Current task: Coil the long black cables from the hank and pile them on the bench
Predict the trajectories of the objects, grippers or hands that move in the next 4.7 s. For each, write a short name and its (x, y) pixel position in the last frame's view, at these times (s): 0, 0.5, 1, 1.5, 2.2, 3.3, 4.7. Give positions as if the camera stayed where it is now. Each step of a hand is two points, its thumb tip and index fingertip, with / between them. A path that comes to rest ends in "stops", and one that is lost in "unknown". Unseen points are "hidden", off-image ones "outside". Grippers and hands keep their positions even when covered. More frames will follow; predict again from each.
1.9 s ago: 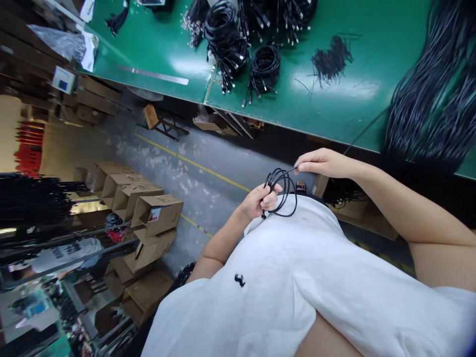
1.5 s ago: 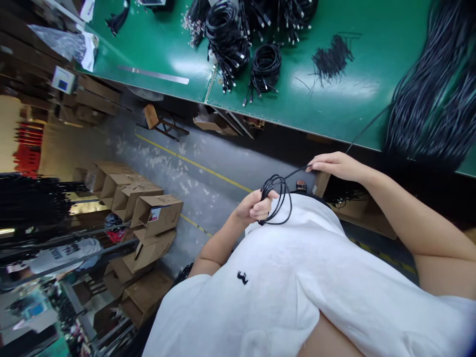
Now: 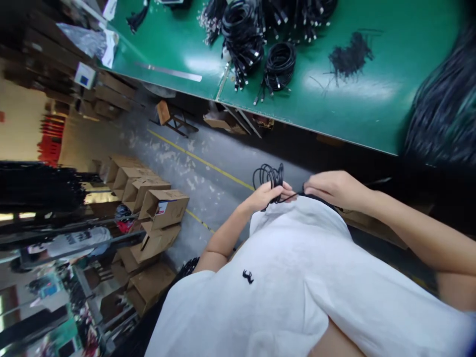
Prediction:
long black cable: (271, 179) (260, 180) (269, 181) (282, 197) (269, 182) (283, 117) (294, 94)
left hand: (284, 186)/(288, 189) (227, 170)/(236, 165) (287, 189)/(290, 190) (285, 200)/(282, 205) (251, 168)/(250, 179) (282, 110)/(281, 126) (293, 98)/(291, 107)
right hand: (305, 195)/(308, 199) (342, 177)/(345, 180) (305, 192)/(306, 195) (285, 190)/(284, 190) (289, 175)/(281, 173) (349, 77)/(349, 78) (295, 98)/(296, 107)

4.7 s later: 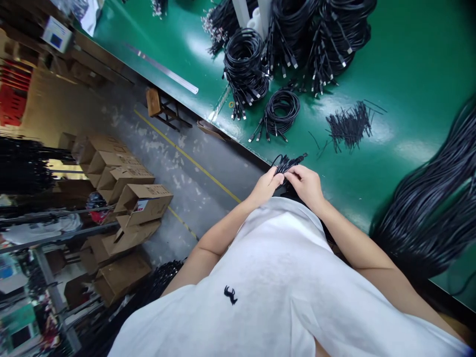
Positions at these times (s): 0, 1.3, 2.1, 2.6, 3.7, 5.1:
long black cable: (286, 169) (269, 180) (284, 153) (296, 135) (303, 147) (282, 107)
left hand: (284, 174)/(281, 181) (276, 174)/(284, 168) (283, 162)/(285, 141) (287, 166)/(291, 150) (280, 146)/(286, 152) (270, 121)/(273, 113)
right hand: (286, 174)/(286, 179) (281, 168)/(285, 169) (286, 159)/(289, 161) (293, 158)/(295, 160) (327, 164)/(325, 171) (300, 129)/(295, 113)

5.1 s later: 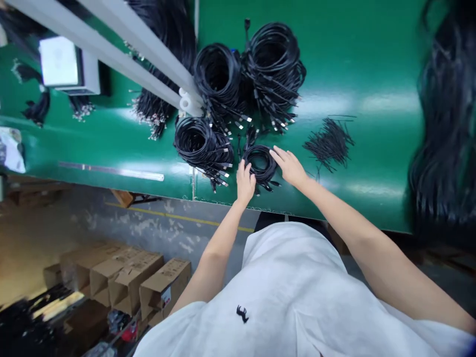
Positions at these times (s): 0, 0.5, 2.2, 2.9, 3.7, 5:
long black cable: hidden hidden (462, 254) (364, 307) (347, 304) (313, 329)
left hand: (252, 173)/(249, 163) (294, 208)/(297, 205) (335, 267)/(335, 269) (339, 302)/(338, 288) (332, 314)/(351, 325) (304, 330)/(320, 332)
right hand: (284, 165)/(271, 153) (381, 230)/(381, 235) unknown

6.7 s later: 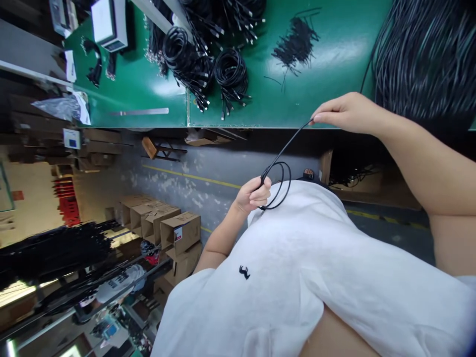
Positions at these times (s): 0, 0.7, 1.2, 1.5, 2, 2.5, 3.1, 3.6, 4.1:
long black cable: (275, 182) (233, 165) (252, 170) (276, 170) (279, 185) (241, 170) (248, 171) (259, 172) (233, 170)
left hand: (262, 174)/(264, 185) (203, 159)/(211, 147) (269, 165)/(274, 170) (285, 185)/(293, 191) (261, 169)/(268, 181) (239, 160)/(249, 165) (220, 166)/(229, 161) (272, 177)/(277, 177) (225, 164)/(231, 154)

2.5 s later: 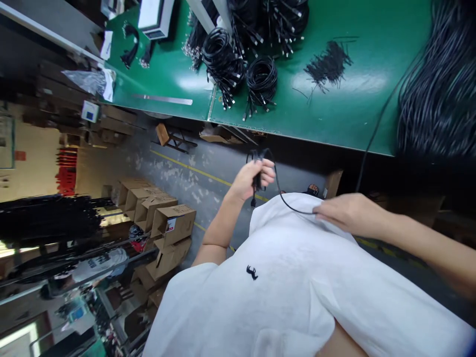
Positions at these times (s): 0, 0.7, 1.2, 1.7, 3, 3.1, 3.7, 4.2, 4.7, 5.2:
long black cable: (259, 171) (262, 174) (277, 175) (249, 169) (269, 179) (283, 184) (273, 183) (262, 172) (266, 178) (287, 139)
left hand: (260, 159)/(268, 166) (239, 163)/(249, 159) (289, 182)/(293, 183) (245, 161)/(251, 154) (290, 187)/(291, 191) (293, 196)/(295, 200) (268, 189)/(273, 192) (251, 166)/(252, 174) (258, 166)/(256, 180) (282, 140)/(283, 150)
right hand: (314, 219)/(316, 220) (368, 164)/(364, 166) (301, 182)/(299, 186) (336, 192)/(336, 196) (305, 188)/(306, 192) (304, 183)/(303, 188) (272, 173)/(272, 174) (273, 160)/(275, 166) (265, 171)/(270, 167) (288, 141)/(286, 145)

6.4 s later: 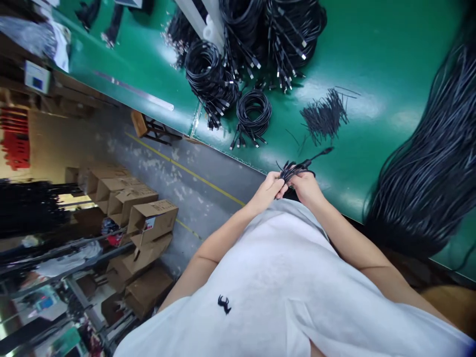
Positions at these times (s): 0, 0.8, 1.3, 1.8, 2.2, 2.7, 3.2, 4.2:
long black cable: (293, 174) (264, 198) (271, 187) (274, 166) (276, 183) (278, 152) (287, 147) (257, 105)
black twist tie: (281, 169) (273, 171) (268, 172) (273, 160) hidden hidden hidden hidden
left hand: (285, 176)/(284, 177) (270, 182)/(275, 171) (269, 177)/(276, 159) (281, 167)/(276, 166) (277, 175)/(280, 165) (283, 172)/(286, 159) (281, 159)/(285, 157) (249, 114)/(257, 119)
right hand: (283, 174)/(287, 179) (270, 189)/(265, 182) (272, 175)/(277, 175) (279, 166)/(283, 166) (278, 171)/(282, 172) (286, 165)/(288, 165) (281, 160)/(286, 170) (283, 157)/(281, 160)

